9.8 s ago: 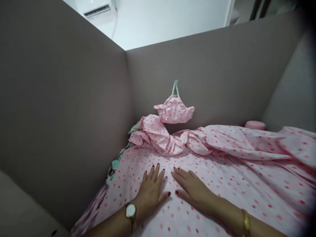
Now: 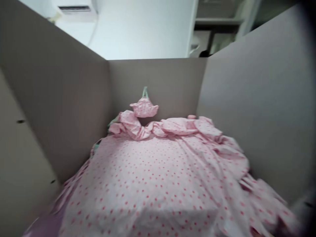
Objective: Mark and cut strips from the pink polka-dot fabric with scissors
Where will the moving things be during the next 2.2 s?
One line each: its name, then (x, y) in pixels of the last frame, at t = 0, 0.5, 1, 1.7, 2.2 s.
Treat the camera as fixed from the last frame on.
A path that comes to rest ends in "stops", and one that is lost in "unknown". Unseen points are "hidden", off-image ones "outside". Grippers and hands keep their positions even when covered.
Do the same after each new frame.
pink polka-dot fabric: (156, 168) (156, 168) (168, 141) (162, 145) (163, 160)
bunch of pink and green fabric scraps: (267, 201) (226, 188) (195, 178) (207, 189) (266, 187)
thin marking pen: hidden hidden hidden (243, 170) (278, 213)

